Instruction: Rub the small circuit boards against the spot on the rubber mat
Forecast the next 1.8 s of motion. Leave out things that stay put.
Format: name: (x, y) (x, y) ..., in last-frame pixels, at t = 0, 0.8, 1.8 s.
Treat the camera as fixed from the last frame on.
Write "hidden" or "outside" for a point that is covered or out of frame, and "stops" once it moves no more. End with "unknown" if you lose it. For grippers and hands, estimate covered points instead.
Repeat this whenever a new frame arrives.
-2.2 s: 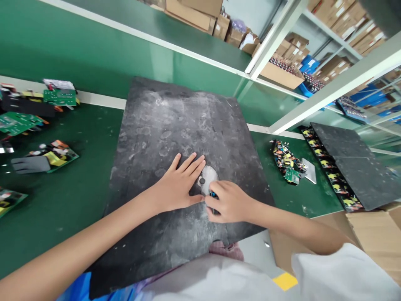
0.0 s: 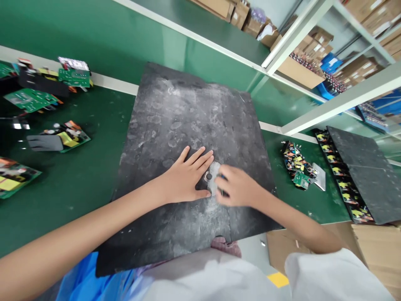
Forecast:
small green circuit board: (223, 186) (222, 171) (225, 170)

